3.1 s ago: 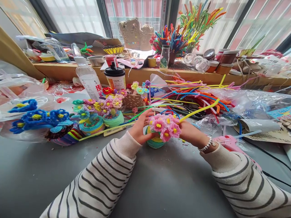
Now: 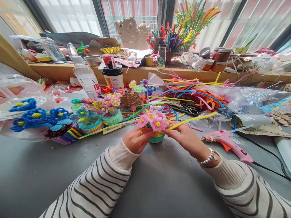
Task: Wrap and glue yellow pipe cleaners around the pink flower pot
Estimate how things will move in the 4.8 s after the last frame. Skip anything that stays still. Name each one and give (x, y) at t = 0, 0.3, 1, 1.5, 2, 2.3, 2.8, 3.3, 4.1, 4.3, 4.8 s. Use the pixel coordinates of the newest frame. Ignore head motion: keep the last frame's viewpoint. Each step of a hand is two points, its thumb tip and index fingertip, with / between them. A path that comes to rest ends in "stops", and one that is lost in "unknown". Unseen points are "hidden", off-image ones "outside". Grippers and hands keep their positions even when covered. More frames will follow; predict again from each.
yellow pipe cleaner: (191, 119) (190, 119) (184, 112) (167, 103) (162, 102) (180, 111) (202, 158) (193, 179) (199, 152) stops
pink hot glue gun: (226, 141) (226, 141) (226, 141) (226, 141) (226, 141) (226, 141) (226, 141) (226, 141) (228, 137) (219, 133) (190, 127)
left hand: (149, 136)/(156, 134) (149, 136)/(155, 134) (145, 132)/(149, 132) (146, 133)/(149, 132) (147, 134)/(150, 132) (148, 135)/(152, 132) (155, 138)/(153, 132) (154, 137)/(154, 134) stops
right hand: (165, 130)/(160, 130) (168, 126)/(166, 127) (166, 127)/(165, 128) (161, 121)/(158, 122) (160, 122)/(158, 121) (168, 123)/(167, 124) (174, 145)/(173, 141) (177, 162)/(173, 152) (225, 143)/(234, 144) (215, 142)/(225, 138) (186, 136)/(195, 130)

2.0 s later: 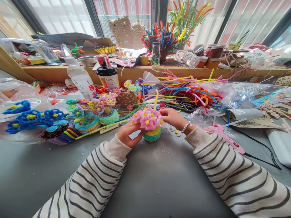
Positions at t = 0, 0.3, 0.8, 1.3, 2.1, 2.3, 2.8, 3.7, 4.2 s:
yellow pipe cleaner: (156, 100) (173, 107) (191, 150) (183, 170) (190, 145) stops
pink hot glue gun: (222, 134) (222, 134) (222, 134) (222, 134) (221, 131) (212, 127) (185, 123) (184, 119) (183, 119)
left hand: (142, 131)/(146, 129) (144, 133)/(147, 130) (150, 135)/(148, 129) stops
right hand: (156, 120)/(154, 119) (162, 120)/(162, 121) (168, 140)/(166, 136) (172, 157)/(166, 146) (219, 137)/(227, 138) (209, 136)/(218, 132) (181, 132)/(190, 126) (182, 129)/(190, 122) (182, 128)/(189, 123)

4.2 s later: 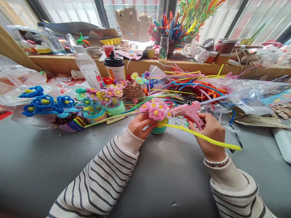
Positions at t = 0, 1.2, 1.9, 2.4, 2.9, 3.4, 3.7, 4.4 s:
yellow pipe cleaner: (200, 136) (200, 136) (200, 136) (200, 136) (200, 136) (194, 119) (184, 109) (170, 97)
pink hot glue gun: (191, 112) (191, 113) (193, 114) (206, 112) (218, 123) stops
right hand: (189, 122)/(196, 116) (192, 123)/(196, 119) (192, 124)/(198, 118) (198, 122)/(212, 117) (214, 127)/(221, 124) (180, 123)/(176, 123) (176, 114)/(174, 115) (166, 109)/(165, 108)

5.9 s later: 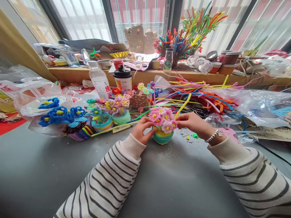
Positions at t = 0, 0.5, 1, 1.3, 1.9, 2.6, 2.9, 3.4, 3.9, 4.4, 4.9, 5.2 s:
yellow pipe cleaner: (183, 106) (188, 111) (189, 115) (188, 115) (188, 112) (182, 108) (182, 107) (184, 107) (186, 113) (189, 110) (176, 103) (168, 103)
left hand: (159, 131)/(159, 126) (160, 138)/(159, 111) (161, 138)/(158, 124) (161, 138)/(158, 127) (163, 138)/(164, 129) (164, 134)/(153, 118) (168, 135)/(163, 124) (163, 136)/(160, 132) (163, 137)/(161, 133) (164, 136)/(162, 133) (164, 136)/(163, 131) (165, 137)/(163, 131)
right hand: (175, 125)/(173, 126) (174, 127)/(173, 128) (173, 127)/(173, 129) (173, 128)/(172, 129) (173, 125)/(172, 126) (173, 122)/(173, 123) (174, 121)/(174, 122) (174, 121)/(175, 121) (174, 124)/(174, 126) (174, 123)/(174, 122) (170, 123)/(169, 121) (168, 124)/(166, 122)

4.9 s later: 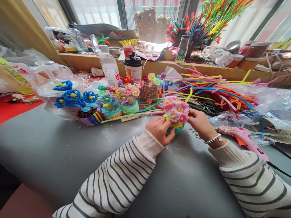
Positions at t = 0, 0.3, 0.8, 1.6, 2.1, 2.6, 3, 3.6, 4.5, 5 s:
pink pipe-cleaner flower pot: (176, 115) (176, 115) (177, 117) (180, 119) (177, 112) (179, 111) stops
yellow pipe cleaner: (189, 96) (180, 95) (180, 96) (203, 105) (204, 107) (205, 106) (206, 106) (202, 112) stops
left hand: (174, 129)/(172, 123) (175, 129)/(173, 123) (172, 130)/(172, 124) (172, 133)/(174, 125) (171, 119)/(174, 114) (174, 129)/(178, 122) (178, 127)/(183, 118) (176, 126)/(183, 118) stops
right hand: (181, 115)/(179, 115) (178, 117)/(176, 115) (178, 119)/(174, 114) (185, 122)/(182, 119) (182, 116)/(182, 115) (182, 114)/(181, 114) (184, 113)/(183, 114) (227, 106)/(223, 107) (200, 117)/(200, 115) (201, 116)/(204, 117)

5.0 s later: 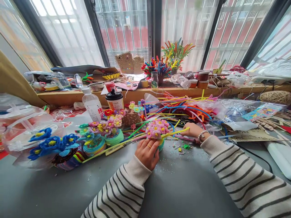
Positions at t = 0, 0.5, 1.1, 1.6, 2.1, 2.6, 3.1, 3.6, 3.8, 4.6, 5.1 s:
small black scissors: hidden (203, 155) (172, 152) (170, 150) (168, 149) (168, 149) (166, 149) (167, 148) (166, 148) (178, 140) hidden
right hand: (181, 133)/(184, 132) (199, 159)/(209, 166) (166, 158)/(176, 160) (164, 153)/(175, 157) (164, 152)/(176, 160) (165, 152)/(175, 159) (160, 151)/(173, 159) (161, 150)/(172, 160) (162, 151)/(173, 158) (175, 142)/(183, 147) (164, 140)/(163, 140)

